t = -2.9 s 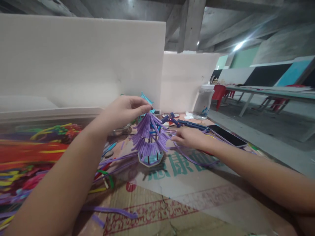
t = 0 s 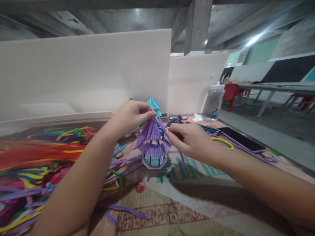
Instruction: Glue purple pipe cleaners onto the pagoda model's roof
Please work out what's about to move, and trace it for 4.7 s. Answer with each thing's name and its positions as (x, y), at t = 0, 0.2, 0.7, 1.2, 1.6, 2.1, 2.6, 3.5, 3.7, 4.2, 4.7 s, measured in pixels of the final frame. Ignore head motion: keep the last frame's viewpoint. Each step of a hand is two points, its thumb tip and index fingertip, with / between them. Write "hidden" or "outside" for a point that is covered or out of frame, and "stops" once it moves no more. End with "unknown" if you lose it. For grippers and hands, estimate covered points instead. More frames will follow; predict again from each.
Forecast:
purple pagoda model: (154, 142) (160, 144) (160, 143) (160, 143) (161, 143) (160, 143) (161, 142) (155, 139) stops
long purple pipe cleaner: (181, 154) (183, 159) (184, 163) (185, 162) (186, 162) (185, 162) (177, 159) (167, 156) (165, 158) (163, 157) (164, 164)
left hand: (157, 114)/(152, 119) (160, 113)/(157, 119) (162, 115)/(158, 120) (164, 116)/(159, 121) (164, 116)/(160, 121) (165, 116)/(160, 121) (162, 113)/(158, 119) (158, 112)/(154, 118) (157, 114)/(155, 118) stops
right hand: (167, 134)/(175, 142) (167, 136)/(175, 143) (167, 138)/(172, 145) (168, 137)/(174, 144) (168, 135)/(173, 142) (168, 135)/(172, 142) (164, 136)/(172, 141) (158, 144)/(161, 152) (157, 144)/(159, 152) (159, 146)/(162, 156) (154, 149)/(162, 159)

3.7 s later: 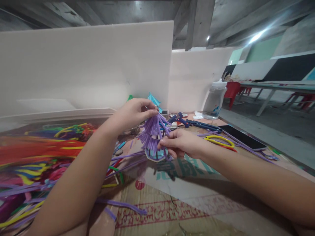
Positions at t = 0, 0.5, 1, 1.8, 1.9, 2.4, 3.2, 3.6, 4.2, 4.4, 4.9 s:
long purple pipe cleaner: (166, 155) (166, 154) (167, 161) (165, 155) (165, 155) (167, 156) (165, 159) (164, 159) (166, 156) (163, 158) (166, 156)
right hand: (157, 141)/(160, 149) (159, 143)/(162, 153) (155, 145)/(162, 156) (161, 139)/(167, 139) (159, 143)/(166, 141) (159, 143)/(164, 144) (160, 141)/(168, 150) (159, 141)/(166, 149) (164, 133)/(162, 130) (162, 134)/(161, 131) (161, 135)/(160, 131)

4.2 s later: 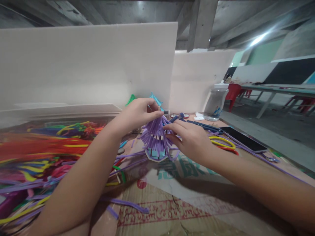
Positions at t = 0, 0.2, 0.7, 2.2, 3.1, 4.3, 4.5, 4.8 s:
right hand: (167, 133)/(164, 130) (165, 134)/(164, 131) (164, 135)/(162, 131) (164, 138)/(166, 141) (162, 135)/(164, 147) (167, 134)/(165, 131) (170, 130)/(167, 127) (186, 127)/(182, 126)

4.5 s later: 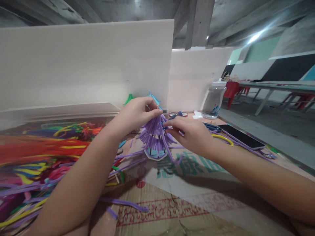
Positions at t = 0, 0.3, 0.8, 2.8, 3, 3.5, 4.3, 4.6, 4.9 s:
long purple pipe cleaner: (170, 156) (171, 156) (172, 157) (173, 158) (174, 158) (175, 158) (170, 166) (170, 201) (170, 201)
red and yellow handled scissors: (218, 139) (218, 139) (218, 139) hidden hidden (202, 141) (199, 142) (198, 141) (198, 150)
left hand: (162, 111)/(156, 114) (159, 109)/(154, 114) (160, 110)/(154, 114) (166, 110)/(162, 114) (168, 111)/(163, 115) (169, 111)/(164, 116) (169, 111)/(164, 116) (168, 110)/(163, 114) (164, 109)/(159, 113)
right hand: (168, 129)/(165, 126) (184, 126)/(180, 125) (198, 127)/(193, 126) unknown

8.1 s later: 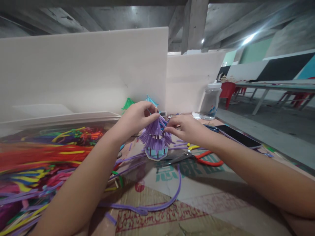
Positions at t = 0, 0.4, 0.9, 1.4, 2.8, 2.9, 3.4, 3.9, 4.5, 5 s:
purple pagoda model: (156, 136) (155, 137) (154, 136) (153, 136) (146, 133) stops
long purple pipe cleaner: (168, 205) (168, 205) (168, 205) (168, 205) (184, 141) (187, 132) (193, 120) (192, 121) (182, 126) (175, 116)
left hand: (159, 116)/(156, 117) (160, 113)/(155, 116) (155, 111)/(151, 116) (151, 108)/(148, 113) (150, 100)/(151, 104) (157, 103)/(159, 112) (152, 106)/(148, 110) (150, 104)/(146, 107) (167, 120)/(163, 121) (160, 109)/(156, 111)
right hand: (164, 128)/(171, 133) (162, 131)/(168, 131) (170, 123)/(171, 123) (179, 143)/(177, 139) (188, 139)/(194, 140) (189, 132)/(194, 133) (189, 120)/(183, 119) (188, 120)/(181, 121) (172, 125)/(168, 119) (177, 118)/(173, 119)

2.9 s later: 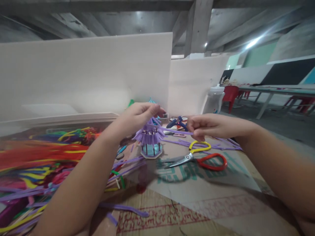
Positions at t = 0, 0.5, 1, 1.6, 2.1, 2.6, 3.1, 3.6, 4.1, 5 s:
long purple pipe cleaner: (190, 135) (195, 123) (195, 125) (185, 130) (178, 119) (182, 112) (187, 109) (186, 112) (186, 119) (182, 128)
left hand: (161, 106)/(162, 115) (156, 109)/(151, 112) (153, 107)/(149, 110) (169, 123)/(166, 124) (164, 111)/(159, 114) (160, 108)/(155, 112) (155, 105)/(150, 109) (151, 102)/(149, 101) (152, 102)/(152, 101) (151, 110)/(149, 114)
right hand: (191, 135)/(197, 136) (191, 123)/(185, 122) (190, 123)/(183, 124) (174, 128)/(170, 122) (180, 121)/(176, 122) (185, 115)/(180, 117) (190, 111)/(185, 115) (186, 115)/(185, 120) (187, 121)/(189, 126) (177, 121)/(179, 125)

